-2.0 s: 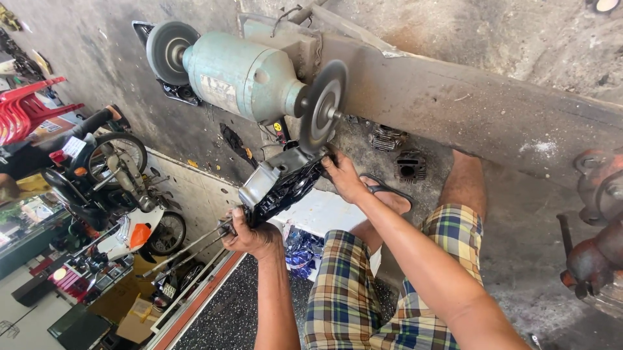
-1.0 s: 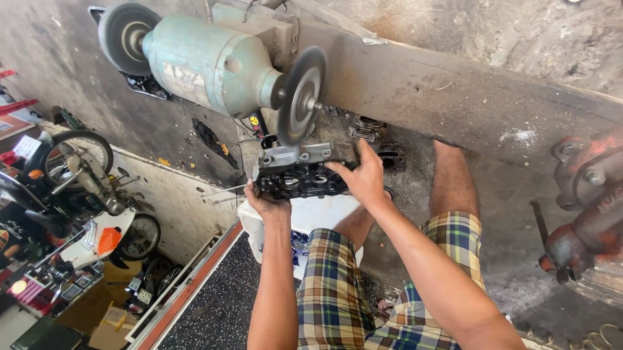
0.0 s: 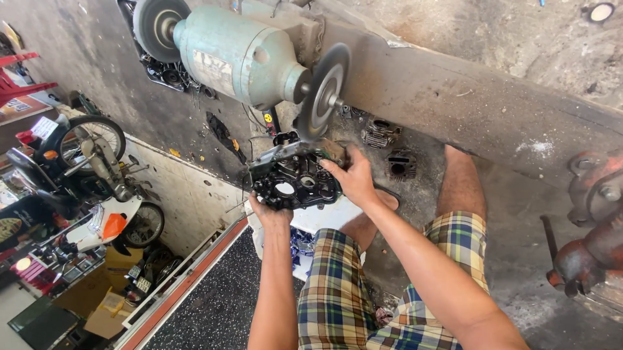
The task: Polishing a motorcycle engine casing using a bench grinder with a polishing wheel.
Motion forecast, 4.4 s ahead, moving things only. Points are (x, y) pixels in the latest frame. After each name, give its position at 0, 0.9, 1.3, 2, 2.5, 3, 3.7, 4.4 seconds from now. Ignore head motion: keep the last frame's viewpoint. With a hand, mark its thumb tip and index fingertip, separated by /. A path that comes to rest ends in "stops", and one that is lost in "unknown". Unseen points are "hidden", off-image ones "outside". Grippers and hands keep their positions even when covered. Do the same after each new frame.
black and silver engine casing: (297, 177) (302, 175) (305, 175) (293, 178) (290, 179) (317, 185) (306, 184) (306, 180)
left hand: (254, 187)/(266, 183) (260, 185)/(274, 182) (263, 181)/(277, 178) (254, 186)/(267, 181) (250, 194)/(263, 188) (280, 220)/(285, 227) (274, 176)/(274, 176) (271, 166)/(274, 171)
right hand: (322, 158)/(336, 155) (329, 157)/(340, 146) (332, 157)/(344, 146) (318, 156)/(333, 150) (315, 158)/(340, 146) (341, 168)/(354, 147) (327, 182)/(335, 171) (322, 162)/(332, 160)

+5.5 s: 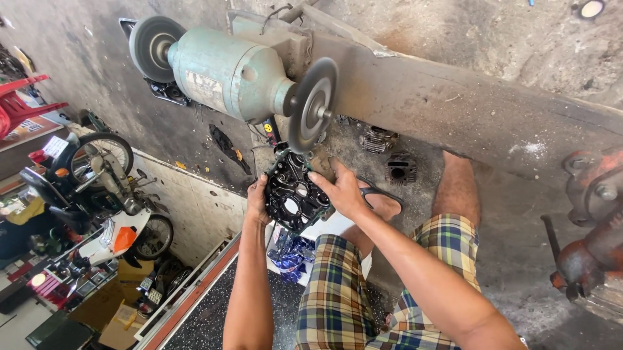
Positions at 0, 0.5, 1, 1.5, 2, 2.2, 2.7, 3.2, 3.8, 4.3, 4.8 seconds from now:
black and silver engine casing: (297, 191) (300, 192) (295, 193) (292, 187) (287, 184) (285, 186) (286, 189) (295, 186) (307, 192) (314, 187) (314, 189)
left hand: (265, 174)/(272, 182) (263, 185)/(271, 188) (257, 190)/(268, 195) (252, 188)/(266, 195) (247, 183)/(266, 188) (244, 185)/(265, 188) (243, 193)/(264, 195) (255, 191)/(275, 192) (266, 199)/(274, 183) (264, 171)/(282, 174) (261, 167)/(280, 176)
right hand: (308, 177)/(318, 174) (309, 187)/(323, 183) (308, 182)/(322, 183) (305, 170)/(317, 173) (306, 174)/(314, 167) (305, 173)/(314, 166) (303, 173)/(313, 168) (301, 171)/(310, 167) (324, 199)/(334, 179) (329, 185)/(340, 172) (327, 186)/(336, 173)

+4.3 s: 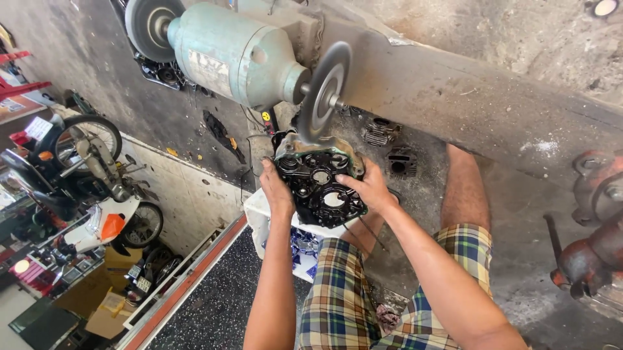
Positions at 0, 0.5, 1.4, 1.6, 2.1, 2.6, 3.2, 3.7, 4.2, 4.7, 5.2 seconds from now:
black and silver engine casing: (319, 182) (320, 185) (324, 187) (327, 186) (327, 185) (322, 186) (331, 190) (310, 182) (316, 179) (301, 178) (299, 176)
left hand: (268, 164)/(286, 168) (267, 161)/(285, 170) (281, 160)/(287, 165) (297, 162)/(295, 169) (309, 168)/(297, 178) (305, 179)/(291, 184) (319, 180)/(299, 183) (279, 178)/(266, 176) (276, 160)/(278, 165) (258, 158)/(262, 165) (252, 161)/(259, 166)
right hand: (336, 181)/(347, 168) (335, 182)/(345, 169) (342, 179)/(346, 170) (344, 175)/(347, 166) (343, 171)/(342, 158) (342, 172)/(340, 161) (345, 176)/(346, 160) (330, 179)/(341, 161) (333, 170)/(349, 170) (319, 166)/(335, 167) (314, 166)/(331, 165)

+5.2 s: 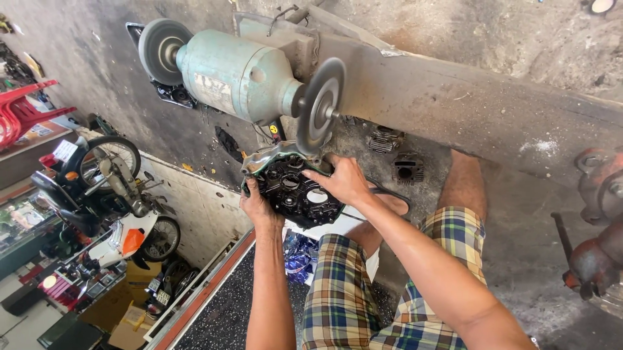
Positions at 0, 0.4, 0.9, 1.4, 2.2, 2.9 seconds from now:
black and silver engine casing: (293, 185) (297, 187) (298, 187) (298, 186) (303, 188) (312, 188)
left hand: (249, 171)/(255, 176) (252, 171)/(259, 177) (253, 171)/(265, 176) (254, 169)/(267, 174) (262, 166)/(270, 173) (278, 171)/(282, 168)
right hand: (306, 174)/(324, 173) (309, 177)/(328, 176) (308, 174)/(325, 173) (310, 175)/(325, 173) (317, 182)/(334, 180) (334, 193)/(352, 189)

